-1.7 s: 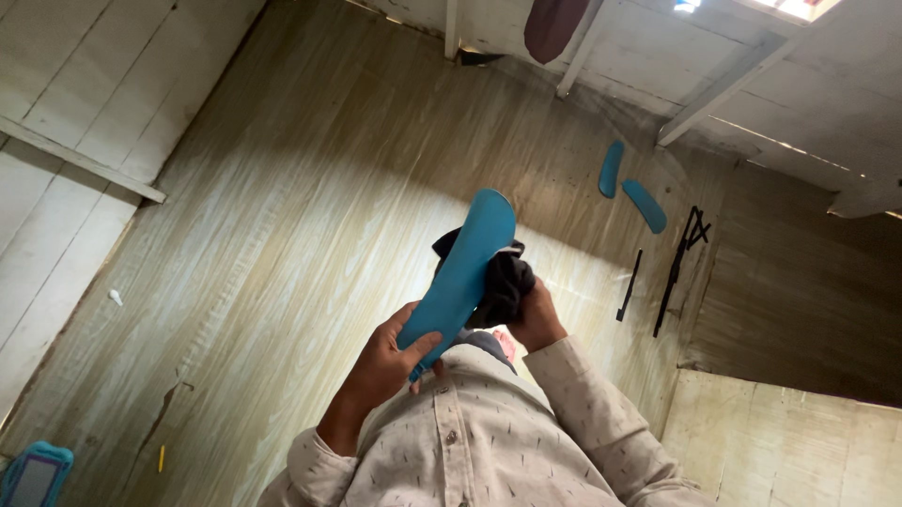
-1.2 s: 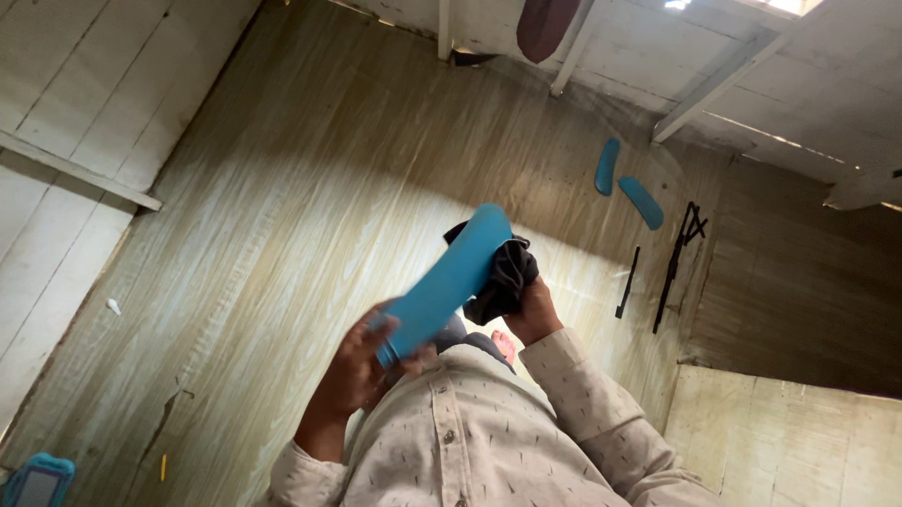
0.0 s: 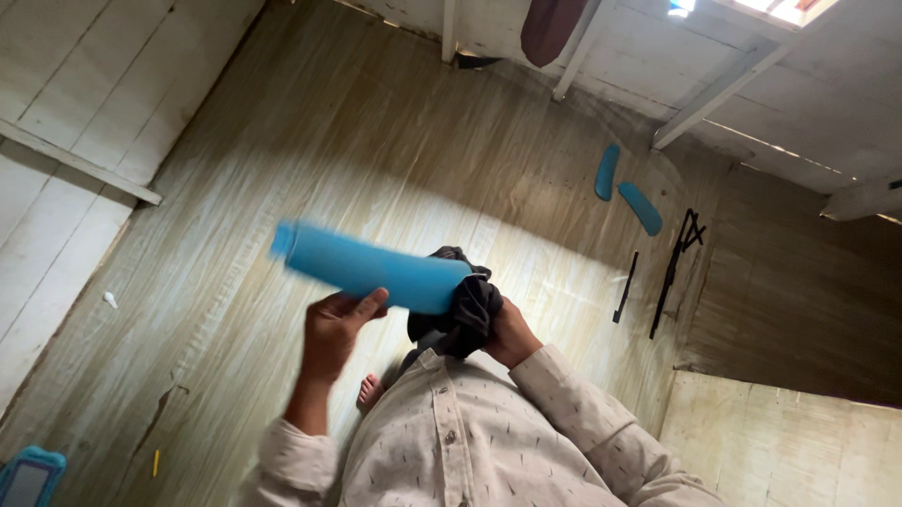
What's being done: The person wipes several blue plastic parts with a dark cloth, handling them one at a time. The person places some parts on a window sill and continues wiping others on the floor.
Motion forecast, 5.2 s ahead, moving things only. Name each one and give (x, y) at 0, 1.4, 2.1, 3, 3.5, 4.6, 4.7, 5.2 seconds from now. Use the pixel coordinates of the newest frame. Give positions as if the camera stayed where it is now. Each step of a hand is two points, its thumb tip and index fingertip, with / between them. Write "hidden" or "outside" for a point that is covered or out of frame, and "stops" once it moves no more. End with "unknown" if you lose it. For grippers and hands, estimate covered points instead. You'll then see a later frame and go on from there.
blue plastic fan blade: (378, 272) (433, 286) (442, 285) (440, 286) (408, 277) (383, 295) (376, 296) (370, 298)
dark cloth: (465, 310) (466, 306) (484, 231) (482, 238) (454, 254) (405, 255) (397, 263) (393, 275)
left hand: (381, 297)/(384, 291) (420, 326)/(423, 315) (434, 314)/(422, 282) (463, 323)/(397, 251) (405, 299)/(416, 254) (341, 255)/(397, 232) (332, 255)/(388, 227) (320, 247)/(379, 224)
right hand: (485, 288)/(465, 292) (462, 289)/(454, 296) (493, 217)/(479, 217) (482, 224)/(475, 218) (473, 248)/(456, 232) (409, 294)/(387, 261) (413, 301)/(383, 267) (416, 309)/(384, 282)

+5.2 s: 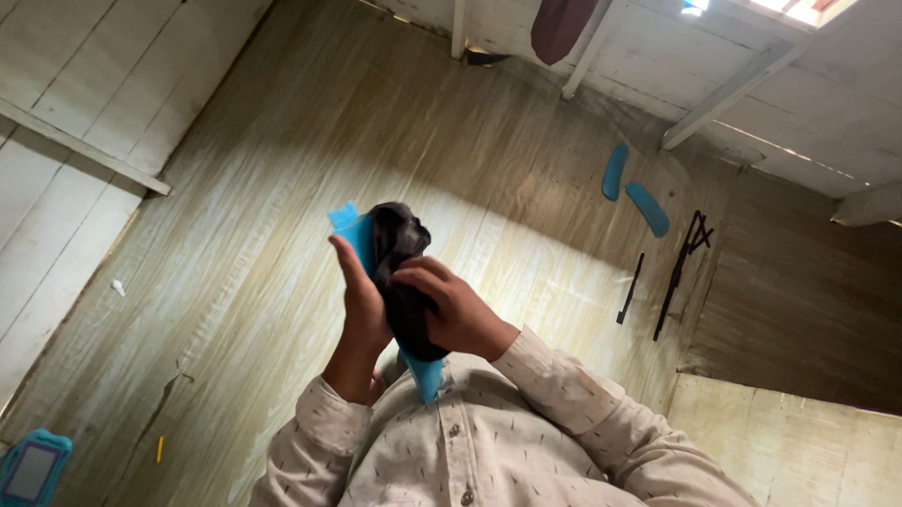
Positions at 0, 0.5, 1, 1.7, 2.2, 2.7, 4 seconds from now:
blue plastic fan blade: (378, 293) (422, 309) (341, 267) (357, 276) (399, 277) (397, 272) (337, 271)
dark cloth: (402, 270) (402, 223) (401, 321) (441, 310) (433, 300) (446, 310) (444, 323)
left hand: (330, 240)/(389, 220) (359, 235)/(399, 205) (270, 244)/(311, 203) (274, 244)/(323, 198) (360, 256)/(413, 246) (420, 255)/(330, 222) (257, 250)/(281, 204)
right hand: (424, 306)/(393, 277) (410, 224)/(398, 186) (402, 331)/(383, 299) (434, 304)/(427, 279) (435, 289)/(437, 279) (442, 292)/(426, 275) (448, 310)/(443, 285)

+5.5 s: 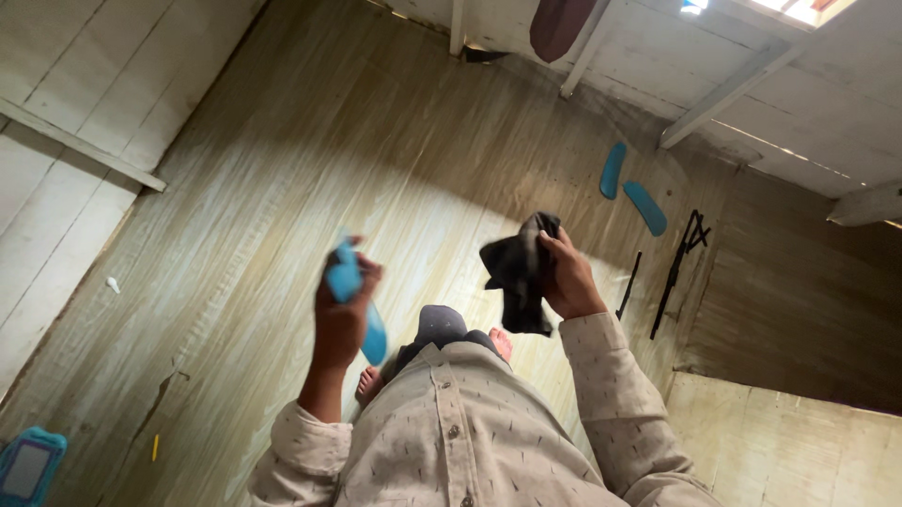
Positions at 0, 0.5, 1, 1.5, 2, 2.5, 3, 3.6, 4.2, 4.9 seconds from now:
blue plastic fan blade: (351, 289) (432, 280) (394, 294) (362, 306) (376, 300) (403, 290) (385, 296) (349, 311) (356, 301) (415, 275)
dark cloth: (520, 273) (472, 277) (429, 286) (426, 277) (405, 264) (461, 295) (457, 262) (454, 287) (477, 285) (434, 263)
left hand: (376, 271)/(364, 246) (435, 290)/(437, 252) (416, 263)/(422, 244) (368, 250)/(372, 229) (364, 237)/(366, 223) (447, 285)/(436, 255) (388, 254)/(388, 232) (353, 268)/(356, 247) (376, 258)/(377, 243) (359, 230)/(399, 189)
right hand: (545, 235)/(535, 221) (493, 239)/(474, 227) (434, 306)/(450, 260) (481, 243)/(470, 245) (442, 296)/(434, 285) (460, 267)/(449, 271) (515, 231)/(497, 235) (520, 244)/(493, 253) (516, 281)/(492, 253) (419, 310)/(403, 273)

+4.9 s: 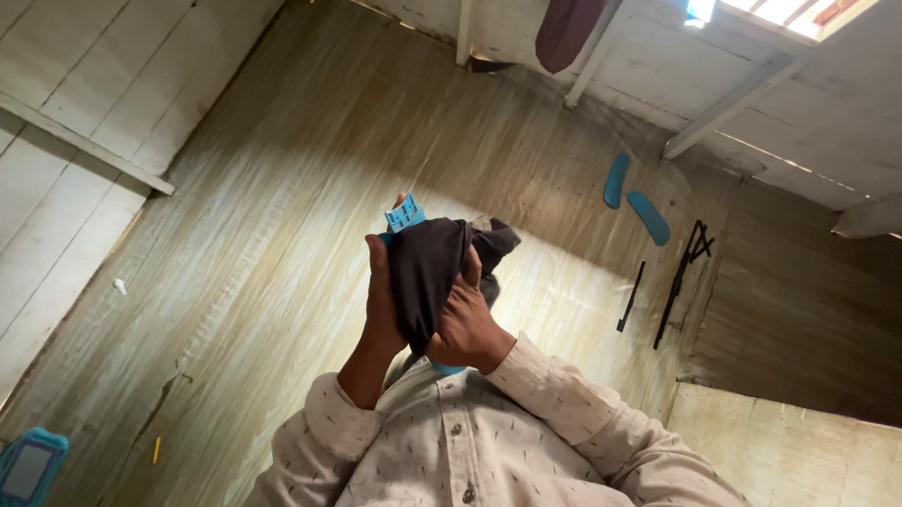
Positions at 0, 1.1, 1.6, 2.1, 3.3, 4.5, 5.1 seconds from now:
blue plastic fan blade: (419, 282) (440, 306) (372, 285) (352, 280) (443, 297) (471, 262) (462, 278)
dark cloth: (437, 270) (465, 278) (446, 313) (470, 323) (509, 284) (462, 315) (494, 289)
left hand: (365, 237)/(404, 197) (416, 255)/(404, 264) (310, 235)/(320, 252) (255, 239)/(276, 255) (401, 310)/(369, 347) (424, 288)/(423, 283) (455, 345)/(428, 271)
right hand: (421, 317)/(406, 280) (453, 264)/(446, 266) (440, 314)/(434, 313) (462, 308)/(450, 303) (512, 254)/(501, 259) (461, 289)/(455, 293) (508, 260)/(494, 282)

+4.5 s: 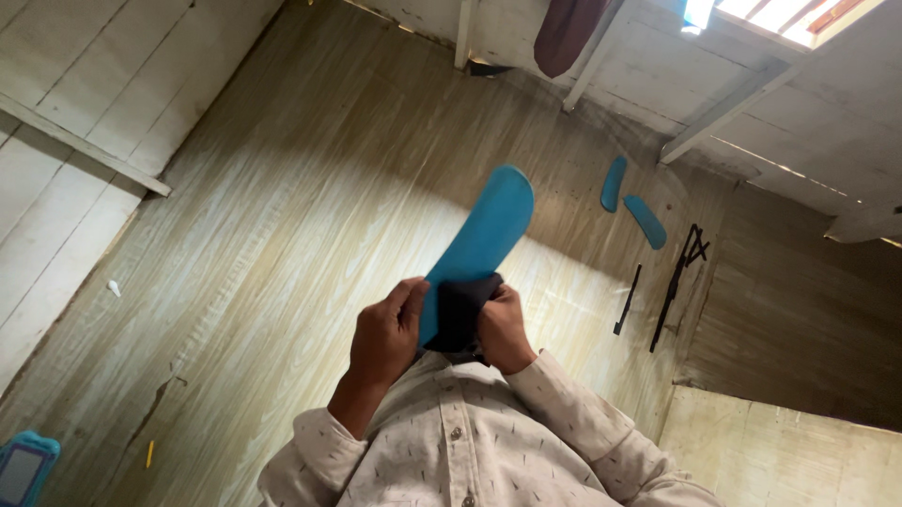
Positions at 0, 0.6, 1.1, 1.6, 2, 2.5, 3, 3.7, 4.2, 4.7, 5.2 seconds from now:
blue plastic fan blade: (472, 261) (463, 276) (435, 279) (446, 297) (453, 305) (448, 313) (449, 321) (450, 321) (447, 319) (430, 302) (450, 308)
dark cloth: (462, 313) (494, 288) (478, 290) (486, 302) (513, 281) (507, 280) (502, 299) (499, 290) (501, 289) (466, 310) (507, 274)
left hand: (425, 286)/(424, 281) (455, 343)/(429, 269) (418, 301)/(426, 285) (429, 318)/(430, 304) (435, 322)/(430, 305) (431, 331)/(432, 313) (436, 336)/(431, 314) (433, 334)/(431, 310) (430, 335)/(427, 314) (419, 321)/(415, 307) (433, 322)/(432, 305)
right hand: (461, 288)/(455, 291) (509, 259)/(494, 280) (457, 294)/(460, 280) (488, 272)/(483, 266) (523, 253)/(513, 263) (486, 279)/(503, 243) (509, 266)/(512, 256) (508, 261)/(503, 261) (507, 258)/(498, 258) (469, 296)/(461, 295) (516, 250)/(500, 248)

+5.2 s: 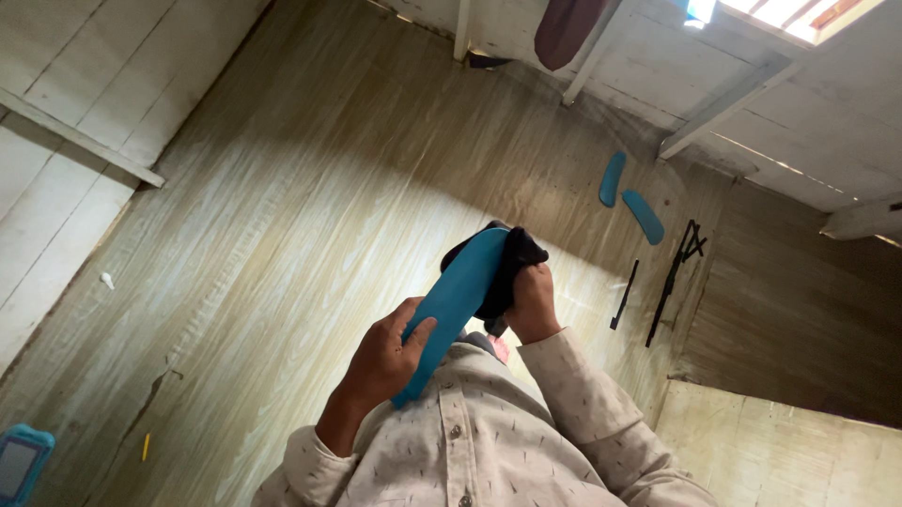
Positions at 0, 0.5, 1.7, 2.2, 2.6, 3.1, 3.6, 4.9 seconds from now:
blue plastic fan blade: (450, 306) (454, 278) (443, 266) (346, 230) (353, 226) (348, 231) (417, 250) (411, 254)
dark cloth: (507, 272) (448, 320) (455, 308) (426, 333) (433, 332) (438, 328) (449, 320) (500, 296)
left hand: (433, 320)/(432, 303) (429, 329)/(426, 277) (419, 288)/(415, 280) (347, 264)/(359, 253) (345, 256)/(407, 256) (369, 254)/(390, 256) (406, 286)/(395, 280) (305, 288)/(366, 291)
right hand: (517, 247)/(500, 245) (434, 301)/(430, 296) (448, 297)/(439, 279) (413, 339)/(404, 324) (420, 330)/(416, 330) (436, 317)/(422, 317) (444, 302)/(438, 294) (532, 253)/(516, 249)

